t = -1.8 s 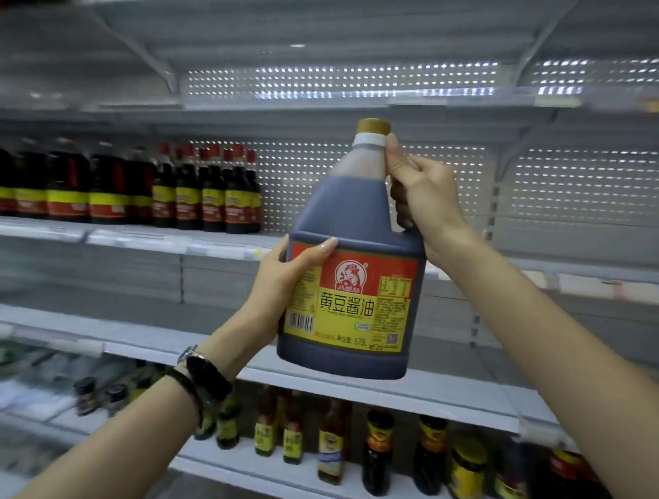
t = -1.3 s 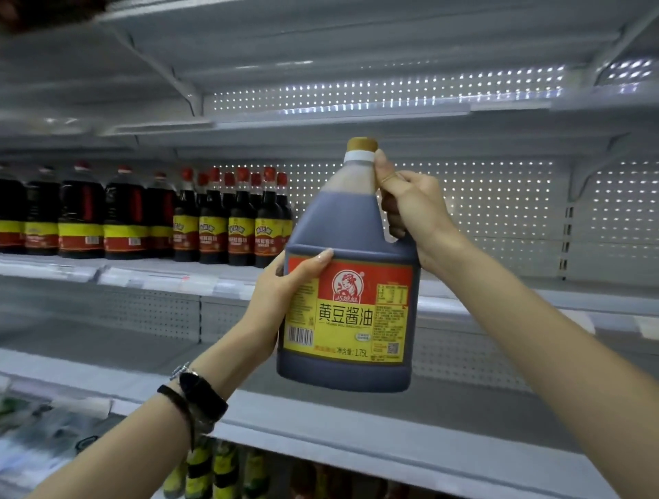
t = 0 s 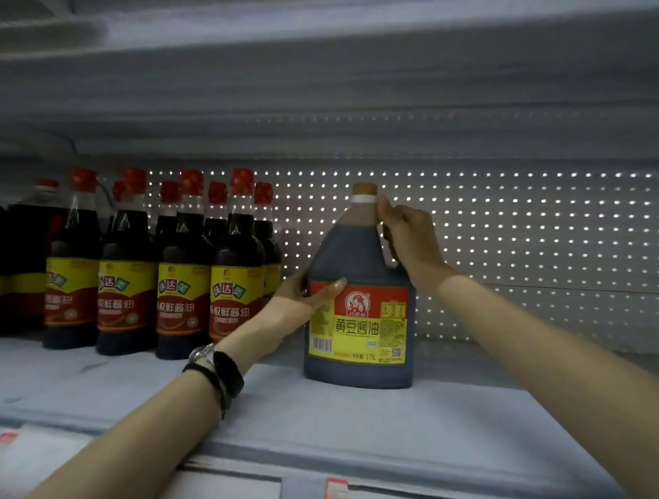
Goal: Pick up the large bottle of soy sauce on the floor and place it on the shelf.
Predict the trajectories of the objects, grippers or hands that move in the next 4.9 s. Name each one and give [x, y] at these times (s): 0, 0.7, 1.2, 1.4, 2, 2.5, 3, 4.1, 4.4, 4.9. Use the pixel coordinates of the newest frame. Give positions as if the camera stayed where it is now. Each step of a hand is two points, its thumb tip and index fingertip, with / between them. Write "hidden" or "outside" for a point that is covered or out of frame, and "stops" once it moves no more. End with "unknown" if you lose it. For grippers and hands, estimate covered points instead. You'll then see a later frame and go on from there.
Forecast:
left hand: [347, 285]/[338, 270] [339, 278]/[322, 257] [397, 321]/[367, 269] [514, 425]/[459, 345] unknown
right hand: [382, 193]/[388, 229] [381, 223]/[379, 234] [420, 346]/[427, 314] [540, 424]/[536, 360] unknown

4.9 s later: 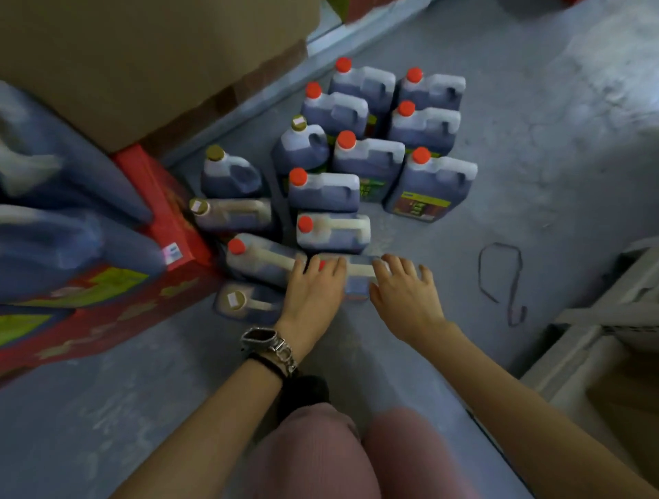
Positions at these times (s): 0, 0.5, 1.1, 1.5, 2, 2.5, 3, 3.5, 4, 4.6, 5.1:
red-capped rectangular soy sauce jug: [350, 278] [350, 278] [350, 279] [369, 280] [401, 236] hidden hidden hidden hidden hidden hidden
left hand: [334, 284]/[334, 270] [331, 294]/[336, 272] [335, 289]/[339, 264] [361, 292]/[345, 244] [376, 271]/[352, 203] unknown
right hand: [379, 306]/[383, 282] [362, 278]/[359, 259] [358, 274]/[364, 273] [379, 268]/[390, 275] [432, 199]/[452, 208] unknown

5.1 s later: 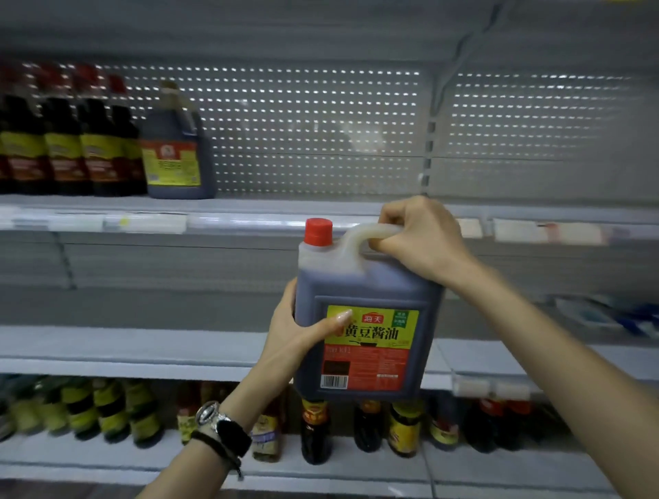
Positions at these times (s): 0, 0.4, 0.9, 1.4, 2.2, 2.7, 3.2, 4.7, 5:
red-capped rectangular soy sauce jug: [366, 316] [309, 238] [218, 166] [202, 145] [196, 148] [205, 150] [225, 153] [217, 161] hidden
left hand: [350, 319]/[331, 283] [292, 242]/[271, 219] [201, 160]/[199, 145] [186, 130]/[193, 128] [200, 197]/[195, 180] [199, 197]/[200, 177] [215, 196]/[205, 189] [315, 254]/[305, 261] [444, 387]/[426, 393]
right hand: [367, 240]/[384, 243] [300, 176]/[314, 178] [225, 103]/[238, 106] [210, 89]/[220, 89] [210, 169]/[232, 108] [223, 188]/[249, 139] [241, 188]/[266, 154] [345, 257]/[348, 270] [496, 445]/[502, 463]

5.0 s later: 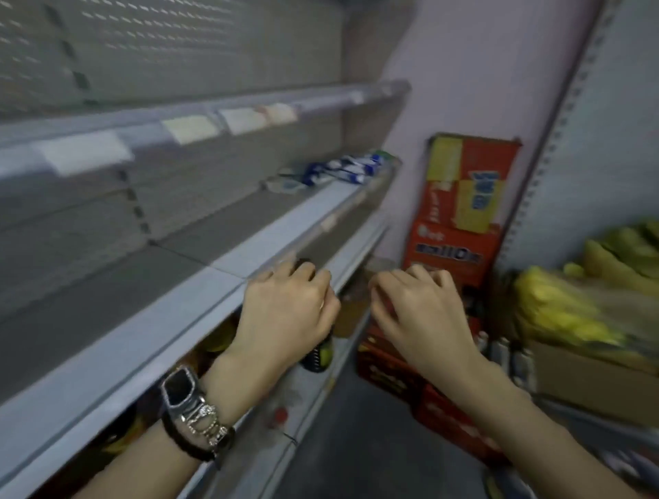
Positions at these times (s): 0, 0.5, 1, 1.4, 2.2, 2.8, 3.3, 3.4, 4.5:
left hand: [324, 284]/[309, 302] [541, 340]/[523, 346] [624, 375]/[608, 379] outside outside outside outside outside outside
right hand: [377, 293]/[380, 301] [584, 360]/[589, 364] outside outside outside outside outside outside outside

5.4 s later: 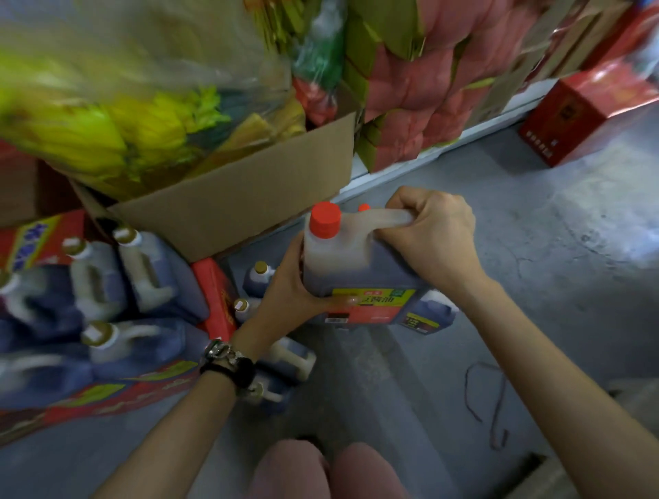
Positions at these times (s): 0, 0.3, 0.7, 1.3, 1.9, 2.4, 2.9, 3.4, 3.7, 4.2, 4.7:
red-capped rectangular soy sauce jug: [362, 271] [397, 123] hidden hidden hidden hidden hidden hidden hidden hidden hidden
left hand: [357, 289]/[323, 229] [376, 100]/[303, 114] unknown
right hand: [378, 220]/[388, 221] outside unknown

